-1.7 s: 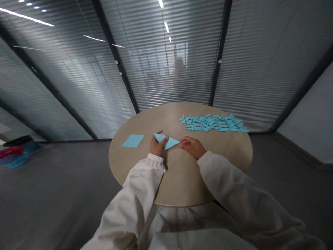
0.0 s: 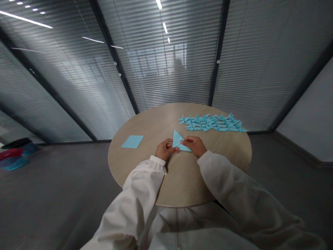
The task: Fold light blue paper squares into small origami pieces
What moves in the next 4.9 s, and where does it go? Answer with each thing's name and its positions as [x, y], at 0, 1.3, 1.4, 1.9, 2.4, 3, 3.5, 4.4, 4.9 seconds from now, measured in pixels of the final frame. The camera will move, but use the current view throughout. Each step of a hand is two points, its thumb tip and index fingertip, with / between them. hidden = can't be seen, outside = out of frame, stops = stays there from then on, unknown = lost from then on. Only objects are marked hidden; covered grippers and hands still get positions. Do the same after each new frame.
light blue paper square: [179, 142] [182, 147] [182, 147] [185, 153] [186, 155] [181, 147] [178, 143] [174, 139] [171, 137]
left hand: [180, 149]/[177, 143] [182, 149]/[180, 151] [182, 149]/[181, 151] [185, 154]/[183, 156] [186, 157]/[183, 159] [182, 148]/[180, 150] [179, 145]/[177, 147] [175, 142]/[174, 144] [173, 140]/[169, 144]

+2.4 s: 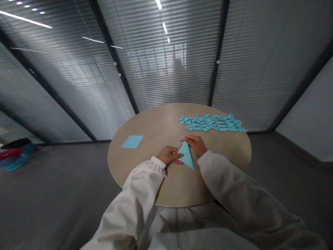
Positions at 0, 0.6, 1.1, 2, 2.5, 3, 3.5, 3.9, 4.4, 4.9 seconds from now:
light blue paper square: [186, 155] [181, 147] [178, 143] [174, 139] [170, 137] [169, 136] [169, 143] [172, 148] [174, 147] [177, 145]
left hand: [186, 157]/[183, 159] [181, 148]/[179, 150] [179, 145]/[177, 147] [175, 142]/[174, 144] [173, 140]/[169, 144] [171, 139]/[168, 142] [173, 141]/[168, 139] [177, 144]/[171, 140] [166, 138]/[160, 136] [169, 137]/[167, 132]
right hand: [183, 138]/[181, 140] [181, 142]/[181, 144] [181, 143]/[182, 146] [181, 142]/[182, 146] [181, 142]/[181, 146] [182, 140]/[181, 145] [181, 144]/[181, 148] [178, 148]/[179, 152] [180, 145]/[181, 149] [184, 141]/[185, 146]

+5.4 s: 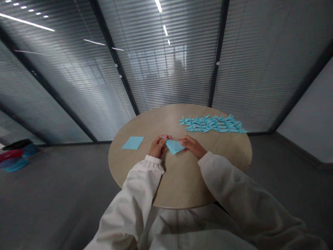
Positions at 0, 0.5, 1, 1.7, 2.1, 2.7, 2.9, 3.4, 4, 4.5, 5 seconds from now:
light blue paper square: [175, 147] [171, 147] [177, 142] [178, 146] [178, 146] [171, 143] [171, 141] [175, 145] [174, 152] [173, 151] [167, 145]
left hand: [167, 138]/[167, 137] [164, 137]/[165, 138] [171, 140]/[169, 140] [177, 147]/[172, 142] [176, 146]/[174, 149] [172, 142]/[172, 146] [169, 138]/[171, 145] [177, 145]/[174, 148] [177, 144]/[176, 146] [177, 144]/[173, 144] [168, 138]/[165, 139]
right hand: [180, 143]/[179, 142] [177, 148]/[176, 144] [181, 145]/[180, 145] [181, 144]/[181, 136] [181, 145]/[180, 137] [177, 149]/[176, 137] [178, 149]/[175, 138] [179, 144]/[179, 144] [178, 150]/[178, 152] stops

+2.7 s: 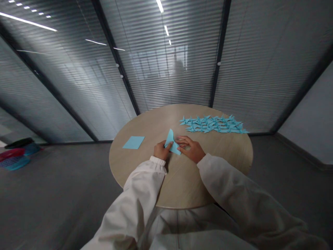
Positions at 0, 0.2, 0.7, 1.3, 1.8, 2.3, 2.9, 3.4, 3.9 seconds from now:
light blue paper square: [172, 143] [172, 141] [176, 145] [175, 152] [174, 151] [168, 146] [172, 148] stops
left hand: [173, 143]/[172, 146] [170, 138]/[172, 145] [178, 145]/[175, 148] [178, 144]/[177, 147] [178, 144]/[174, 144] [169, 138]/[166, 139] [175, 141]/[172, 141] [174, 141]/[171, 141] [166, 138]/[164, 138]
right hand: [178, 149]/[177, 138] [179, 149]/[176, 138] [180, 145]/[180, 144] [179, 150]/[179, 152] [178, 152]/[179, 153] [178, 151]/[179, 154] [179, 147]/[180, 143] [180, 148]/[180, 152] [183, 147]/[183, 150]

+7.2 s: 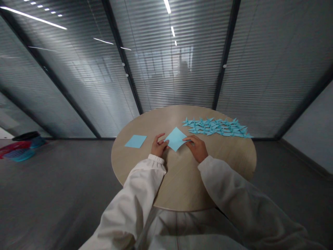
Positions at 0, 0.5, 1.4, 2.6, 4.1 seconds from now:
light blue paper square: [176, 139] [179, 139] [179, 140] [176, 141] [178, 147]
left hand: [170, 140]/[165, 136] [171, 141]/[172, 139] [175, 145]/[176, 143] [176, 143]/[171, 143] [175, 141]/[179, 141]
right hand: [187, 142]/[183, 141] [189, 141]/[186, 139] [186, 143]/[184, 142] [183, 146]/[184, 134] [181, 145]/[181, 144]

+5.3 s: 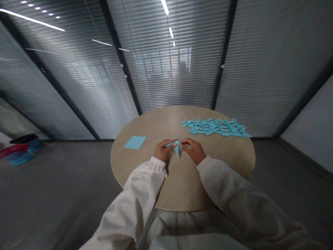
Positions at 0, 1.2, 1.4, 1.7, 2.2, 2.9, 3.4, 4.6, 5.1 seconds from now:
left hand: [177, 145]/[177, 141] [181, 150]/[179, 144] [182, 151]/[180, 146] [181, 153]/[179, 147] [180, 153]/[179, 147] [180, 151]/[178, 150] [180, 150]/[177, 150] stops

